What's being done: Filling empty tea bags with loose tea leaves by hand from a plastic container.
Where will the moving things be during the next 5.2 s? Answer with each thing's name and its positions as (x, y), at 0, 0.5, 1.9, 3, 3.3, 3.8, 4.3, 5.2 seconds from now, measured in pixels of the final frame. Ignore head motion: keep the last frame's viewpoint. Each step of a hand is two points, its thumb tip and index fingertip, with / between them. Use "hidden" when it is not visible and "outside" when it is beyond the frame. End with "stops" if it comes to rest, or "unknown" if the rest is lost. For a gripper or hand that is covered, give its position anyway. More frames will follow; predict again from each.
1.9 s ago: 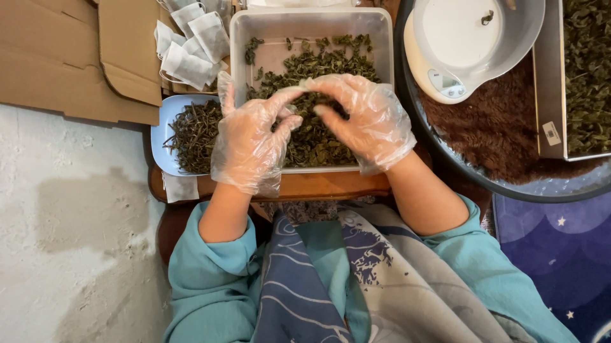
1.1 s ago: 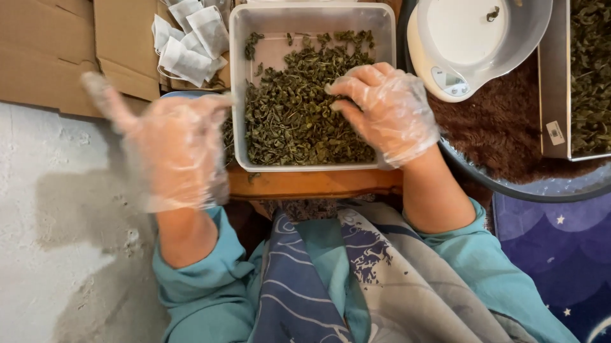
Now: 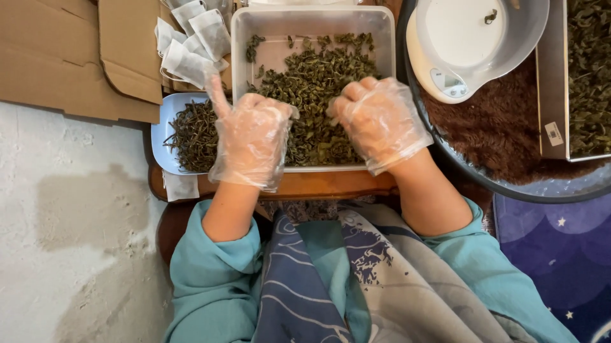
left hand: (288, 112)/(286, 117) (290, 109)/(290, 107) (297, 119)/(296, 116) (299, 109)/(293, 111) (279, 104)/(280, 101) (219, 138)/(204, 118) (276, 115)/(279, 103) (296, 120)/(293, 115)
right hand: (335, 117)/(340, 111) (321, 110)/(326, 101) (301, 129)/(307, 115) (312, 112)/(303, 105) (320, 100)/(317, 98) (343, 91)/(349, 70) (336, 93)/(325, 79) (332, 114)/(305, 93)

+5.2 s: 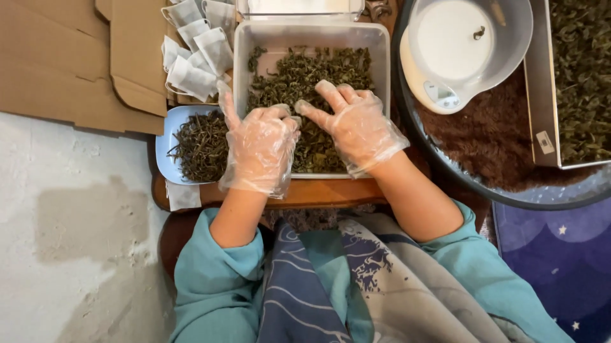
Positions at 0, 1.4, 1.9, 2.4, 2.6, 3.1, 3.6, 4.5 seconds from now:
left hand: (296, 133)/(293, 128) (321, 117)/(319, 115) (322, 125)/(319, 123) (217, 119)/(215, 138) (237, 131)/(228, 119) (269, 129)/(267, 113) (265, 117)/(259, 112) (308, 128)/(308, 124)
right hand: (330, 127)/(305, 108) (320, 122)/(320, 117) (315, 125)/(313, 120) (335, 171)/(322, 110) (335, 161)/(319, 110) (328, 107)/(331, 59) (337, 112)/(338, 110) (320, 126)/(322, 124)

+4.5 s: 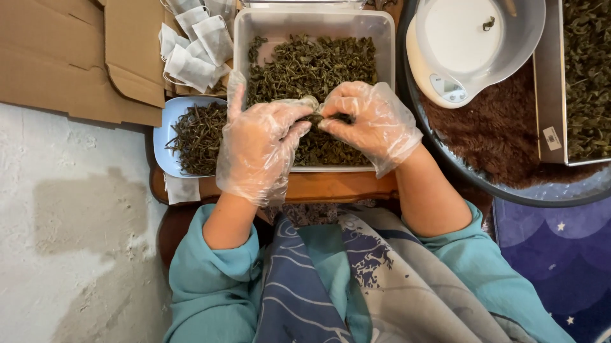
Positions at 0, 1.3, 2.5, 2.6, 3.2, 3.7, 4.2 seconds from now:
dried tea sprig: (316, 118) (291, 109) hidden hidden hidden hidden hidden
left hand: (309, 121)/(309, 116) (288, 118)/(282, 116) (273, 111)/(275, 101) (253, 113)/(256, 97) (250, 133)/(224, 73) (312, 115)/(317, 94) (307, 121)/(314, 114)
right hand: (321, 119)/(324, 116) (311, 111)/(317, 104) (326, 132)/(335, 116) (328, 132)/(336, 117) (322, 121)/(319, 112) (317, 127)/(315, 92) (317, 124)/(323, 54)

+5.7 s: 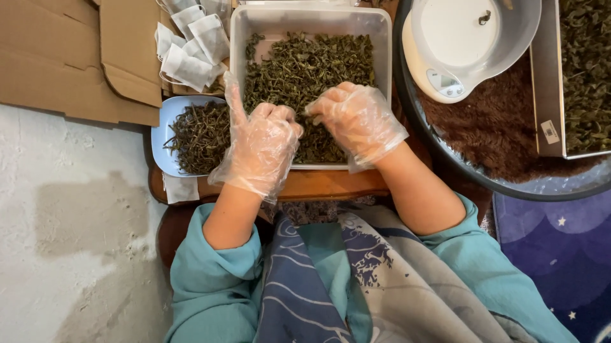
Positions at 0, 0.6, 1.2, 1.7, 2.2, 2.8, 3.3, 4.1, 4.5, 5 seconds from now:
dried tea sprig: (309, 116) (314, 103) (291, 109) hidden hidden hidden hidden hidden hidden hidden
left hand: (289, 139)/(295, 134) (294, 125)/(296, 128) (283, 111)/(282, 111) (215, 119)/(213, 114) (277, 113)/(277, 99) (284, 117)/(275, 103) (277, 104)/(271, 90) (274, 104)/(272, 94) (266, 97)/(263, 85) (266, 96)/(264, 85)
right hand: (314, 112)/(317, 113) (320, 104)/(312, 97) (318, 118)/(323, 112) (321, 110)/(315, 97) (316, 108)/(317, 101) (332, 106)/(312, 92) (339, 94)/(343, 94) (320, 114)/(327, 109) (299, 108)/(276, 54) (327, 87)/(289, 65)

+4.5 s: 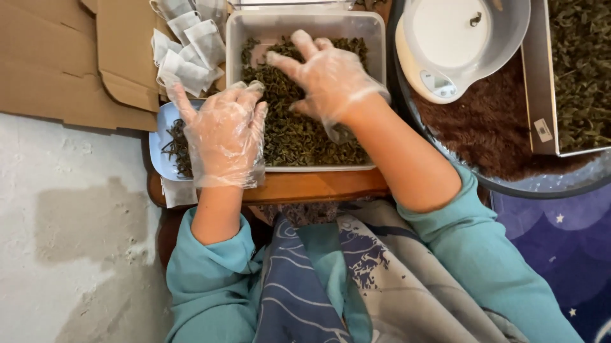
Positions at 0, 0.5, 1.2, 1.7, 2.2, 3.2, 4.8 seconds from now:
left hand: (262, 99)/(259, 88) (262, 99)/(260, 88) (267, 101)/(266, 92) (277, 109)/(273, 96) (290, 111)/(285, 105) (264, 96)/(261, 85) (253, 109)/(249, 104)
right hand: (295, 109)/(271, 57) (322, 88)/(284, 67) (339, 82)/(330, 77) (315, 143)/(307, 125) (332, 93)/(331, 82) (313, 113)/(291, 86) (334, 127)/(341, 126)

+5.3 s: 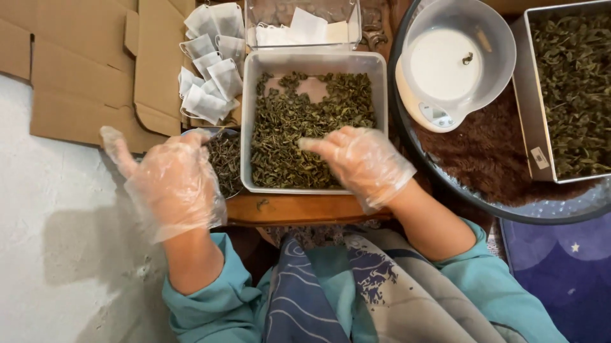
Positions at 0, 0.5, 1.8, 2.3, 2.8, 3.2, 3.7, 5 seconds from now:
dried tea sprig: hidden hidden (308, 135) (309, 144) (309, 146) (317, 135) (313, 141) (287, 148)
left hand: (195, 157)/(209, 144) (235, 145)/(223, 170) (301, 142)/(298, 131) (310, 148)/(308, 139) (309, 154)/(304, 134) (291, 137)/(289, 124) (307, 144)/(307, 137) (282, 145)/(279, 142)
right hand: (327, 148)/(307, 144) (331, 144)/(317, 141) (325, 136)/(310, 125) (316, 145)/(308, 137) (319, 146)/(308, 137) (322, 138)/(318, 130) (316, 142)/(311, 140) (315, 144)/(311, 140)

